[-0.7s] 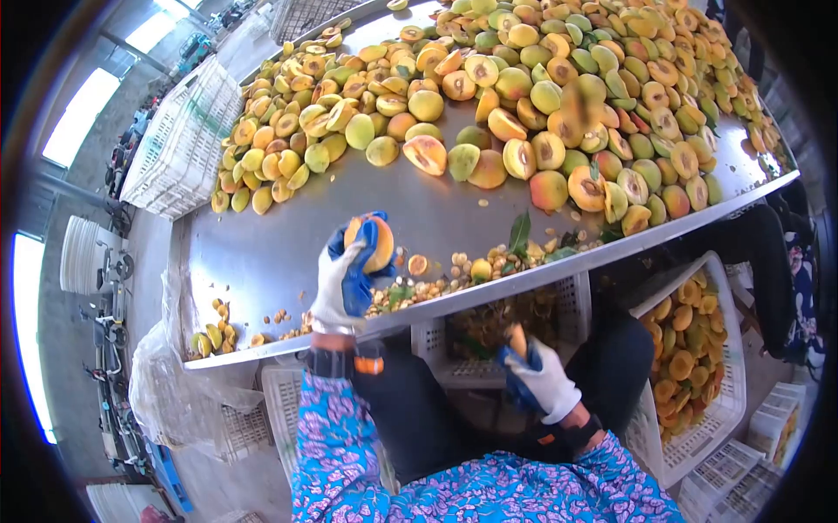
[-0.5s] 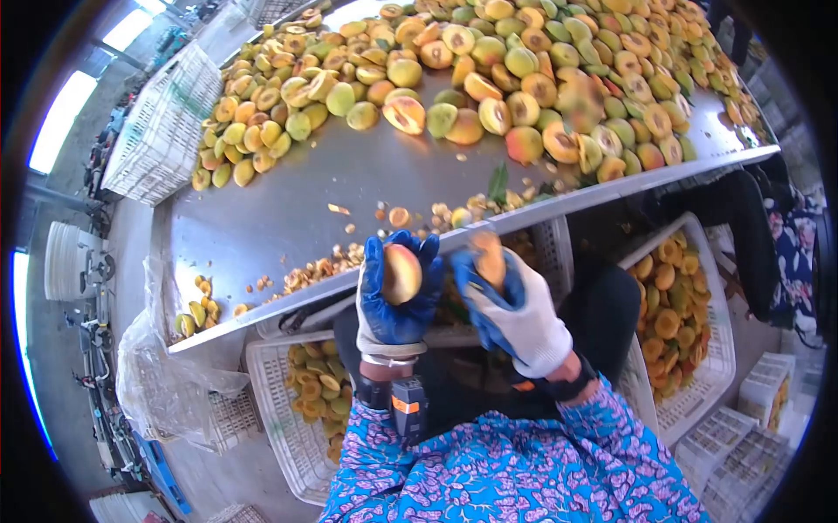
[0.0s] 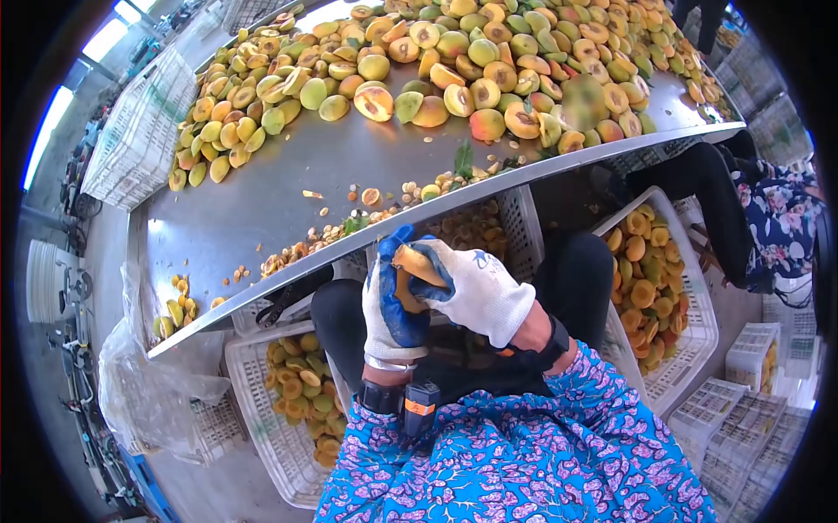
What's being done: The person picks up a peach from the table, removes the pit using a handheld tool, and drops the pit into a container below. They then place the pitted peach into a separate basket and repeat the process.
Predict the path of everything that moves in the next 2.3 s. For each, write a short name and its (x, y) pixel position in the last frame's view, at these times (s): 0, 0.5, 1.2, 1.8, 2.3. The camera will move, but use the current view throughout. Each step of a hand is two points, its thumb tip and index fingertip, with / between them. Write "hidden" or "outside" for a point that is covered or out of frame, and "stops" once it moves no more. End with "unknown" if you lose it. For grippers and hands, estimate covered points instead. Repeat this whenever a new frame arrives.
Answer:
yellow peach half: (410, 288) (401, 270) (413, 279) (417, 294) (416, 314)
wooden-handled pitting tool: (420, 265) (462, 270) (427, 294) (430, 305) (435, 325)
left hand: (381, 250)/(409, 232) (358, 236)/(392, 225) (383, 243)/(413, 244) (414, 251)/(426, 265) (418, 281)/(423, 279)
right hand: (425, 293)/(422, 247) (454, 297)/(471, 281) (426, 327)/(443, 305) (426, 320)/(432, 344) (434, 339)/(447, 354)

